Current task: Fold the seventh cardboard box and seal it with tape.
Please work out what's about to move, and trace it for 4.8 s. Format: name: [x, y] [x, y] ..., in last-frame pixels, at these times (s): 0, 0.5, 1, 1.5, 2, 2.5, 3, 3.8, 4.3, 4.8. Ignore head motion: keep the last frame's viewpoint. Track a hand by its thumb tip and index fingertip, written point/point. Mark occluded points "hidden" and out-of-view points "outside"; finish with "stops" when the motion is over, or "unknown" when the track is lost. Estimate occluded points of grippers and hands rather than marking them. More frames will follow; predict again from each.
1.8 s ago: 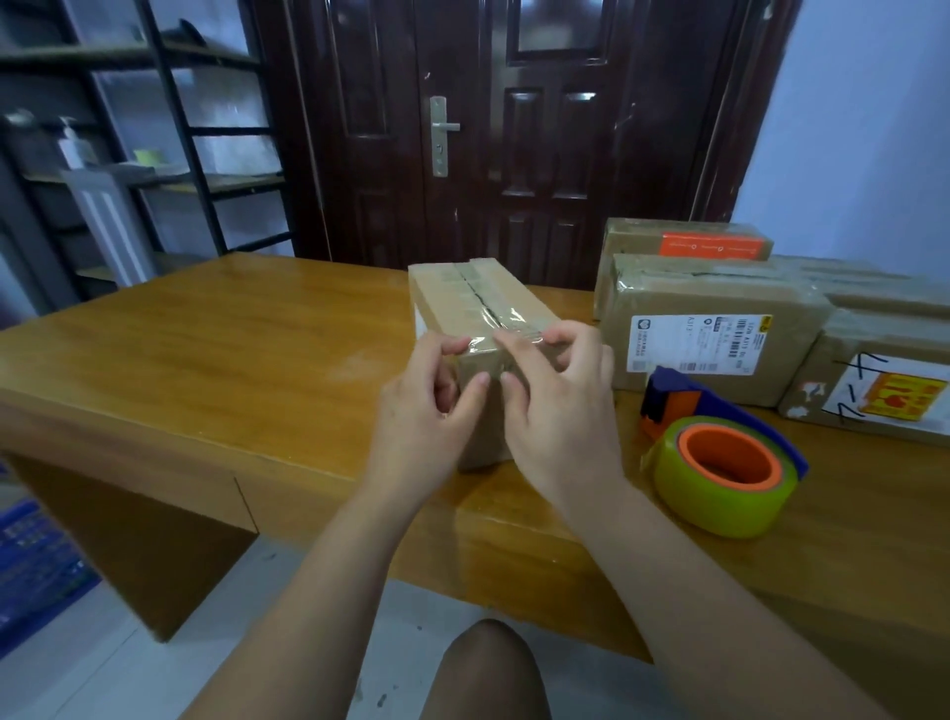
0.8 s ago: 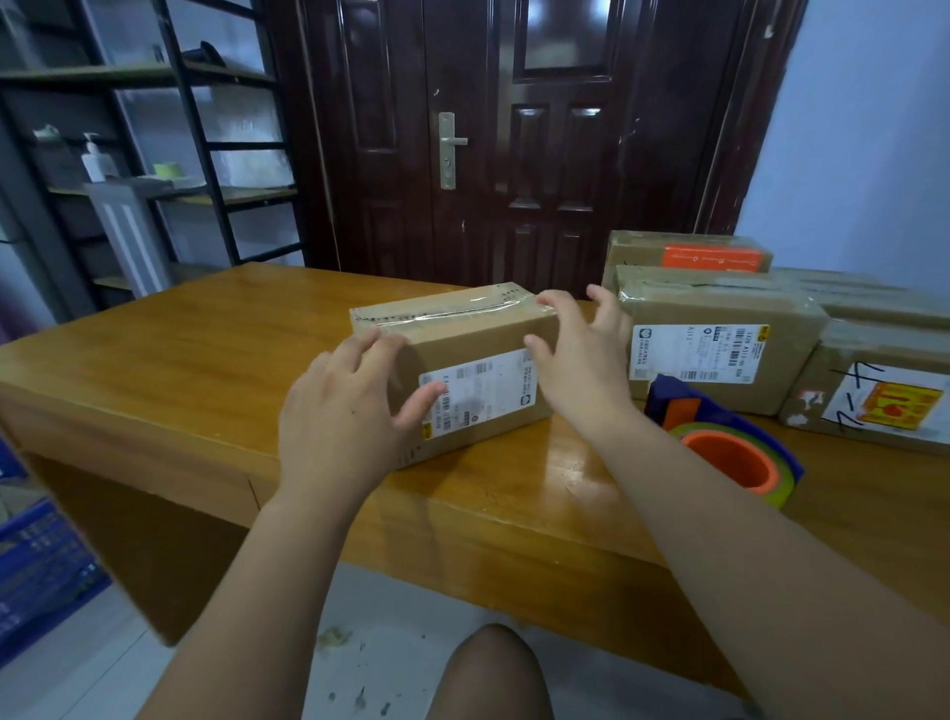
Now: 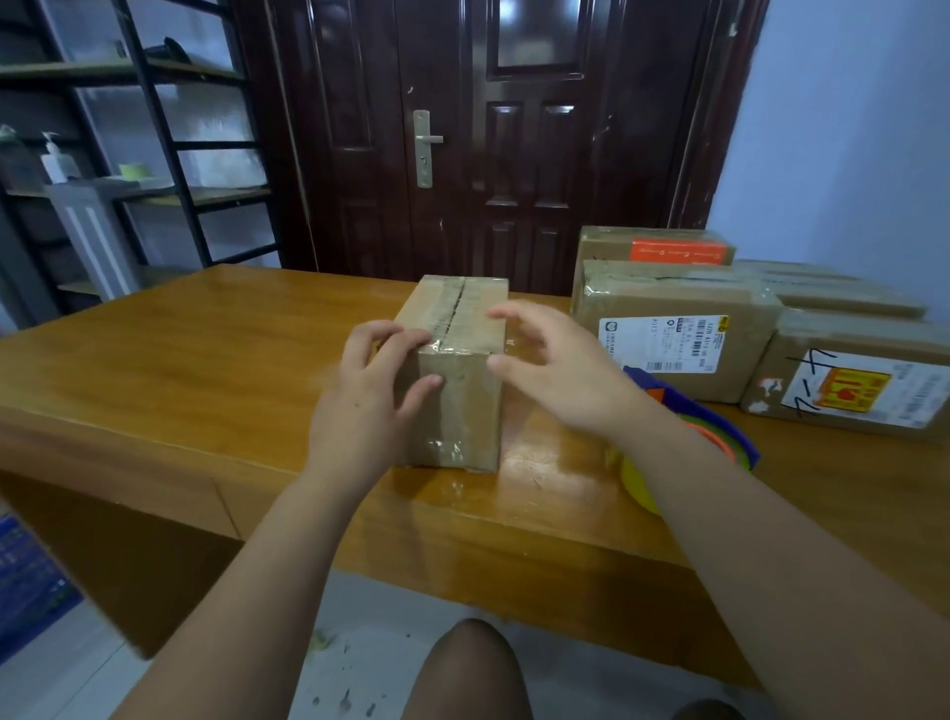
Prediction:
blue and orange tape dispenser with yellow roll: [692, 438] [692, 438] [684, 442] [711, 403] [725, 271] [639, 297] [632, 324] [552, 326] stops
left hand: [437, 375]/[425, 330] [630, 473]/[596, 415] [597, 424]/[616, 429] [614, 353]/[619, 386] [579, 317]/[591, 323] [531, 240]/[545, 257] [446, 254]/[454, 269] [351, 317]/[361, 339] [362, 324]/[366, 338] [367, 301]/[371, 338]
right hand: [488, 351]/[482, 303] [681, 424]/[673, 372] [685, 431]/[701, 418] [668, 400]/[685, 314] [674, 318]/[725, 208] [612, 351]/[646, 223] [612, 369]/[628, 255] [560, 351]/[550, 236] [556, 348]/[556, 246] [561, 334]/[553, 238]

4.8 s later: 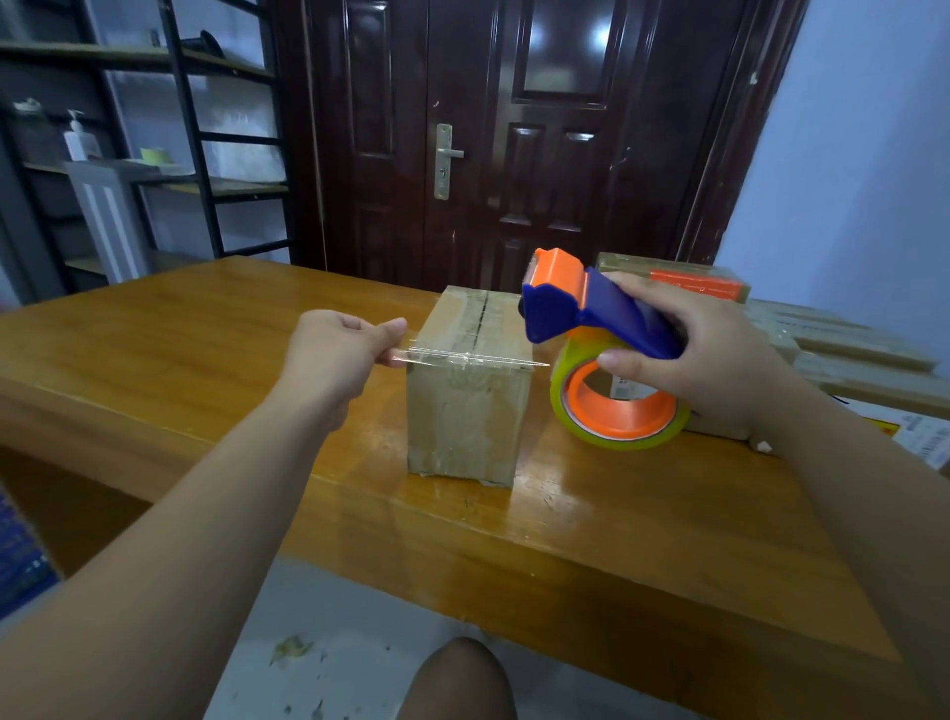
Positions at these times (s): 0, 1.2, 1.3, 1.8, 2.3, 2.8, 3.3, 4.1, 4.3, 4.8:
taped brown cardboard box: [469, 384] [469, 384] [469, 384] [465, 376] [471, 377] [474, 380] [475, 378] [484, 362] stops
blue and orange tape dispenser with yellow roll: [609, 352] [573, 395] [569, 398] [564, 397] [608, 356] [638, 396] [655, 422] [643, 391] [636, 417] [667, 488]
left hand: [403, 308]/[402, 345] [396, 387]/[408, 349] [396, 405]/[408, 344] [460, 402]/[448, 336] [468, 368]/[470, 331] [459, 353]/[471, 328] [460, 349]/[469, 328] [554, 407]/[529, 347] [552, 437]/[530, 383] [547, 433]/[531, 386]
right hand: [600, 360]/[595, 265] [573, 392]/[573, 322] [570, 391]/[571, 323] [563, 390]/[560, 332] [607, 373]/[616, 279] [628, 402]/[626, 313] [630, 423]/[605, 333] [577, 368]/[547, 344] [582, 403]/[558, 390] [634, 457]/[629, 485]

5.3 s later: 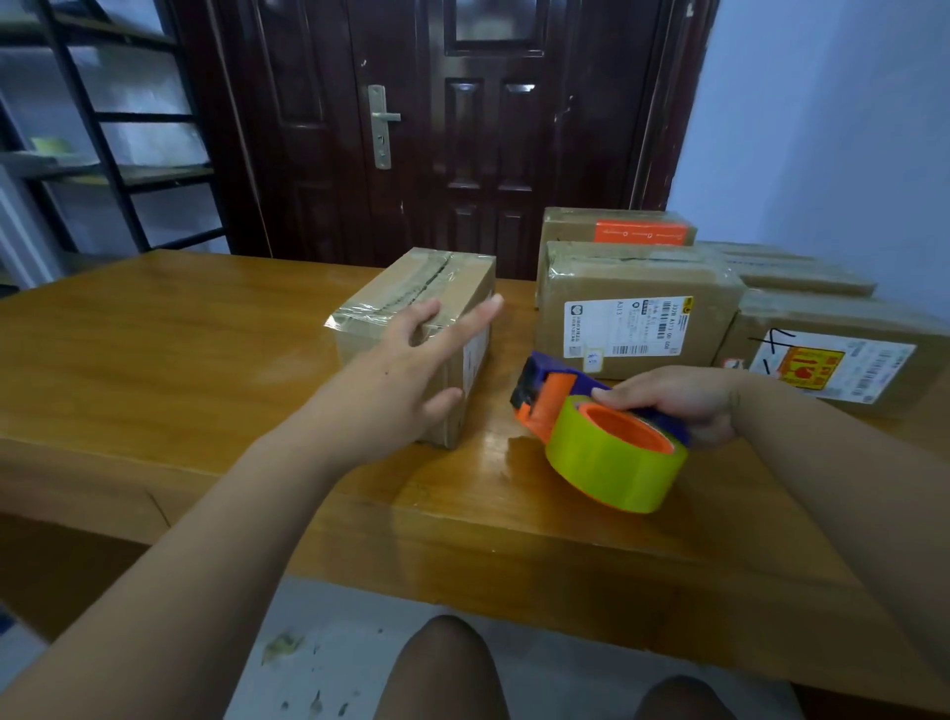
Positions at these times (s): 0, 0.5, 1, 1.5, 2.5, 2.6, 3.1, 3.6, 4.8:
taped brown cardboard box: [419, 336] [419, 336] [419, 336] [393, 346] [380, 351] [379, 350] [386, 349] [385, 351] [344, 387]
left hand: [462, 395]/[496, 299] [425, 361]/[464, 315] [440, 361]/[486, 269] [278, 297]/[303, 274] [347, 347]/[341, 322] [343, 347]/[340, 319] [363, 298]/[349, 323] [373, 338]/[381, 312] [224, 296]/[215, 273]
right hand: [594, 400]/[580, 429] [577, 391]/[586, 407] [528, 305]/[510, 284] [441, 331]/[427, 306] [448, 339]/[436, 312] [444, 337]/[436, 316] [437, 307]/[423, 311] [430, 337]/[424, 305] [481, 328]/[440, 305]

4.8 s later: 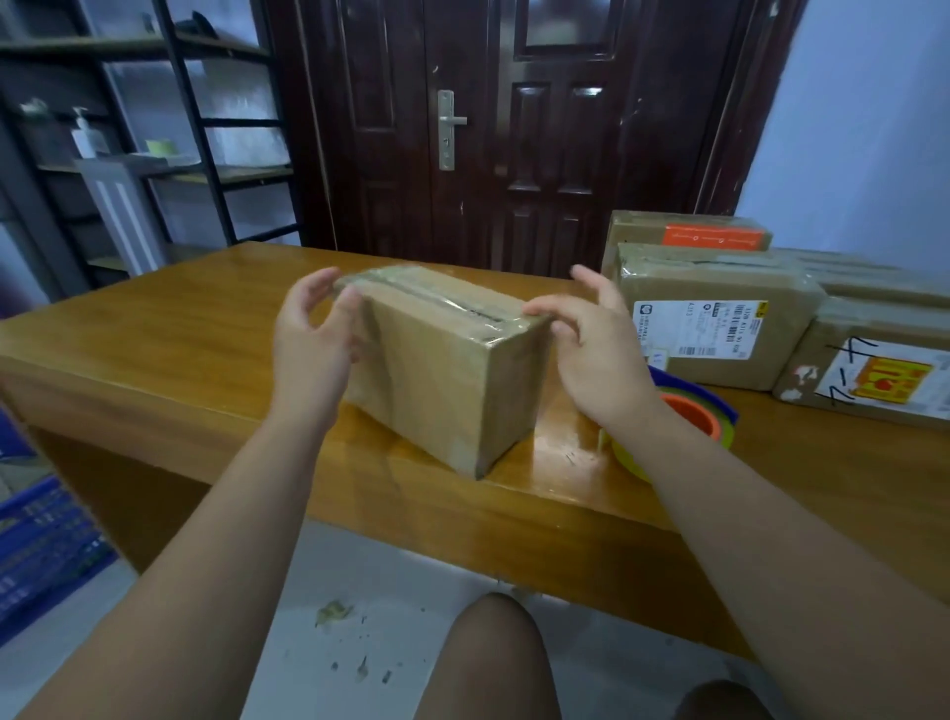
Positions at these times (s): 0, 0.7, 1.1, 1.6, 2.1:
taped brown cardboard box: [442, 364] [427, 281] [865, 226] outside [932, 412]
left hand: [344, 281]/[335, 262] [291, 246]/[290, 238] [664, 231]/[630, 157] [864, 358]/[842, 305] [815, 370]/[817, 314]
right hand: [560, 321]/[523, 298] [533, 290]/[557, 250] outside outside outside

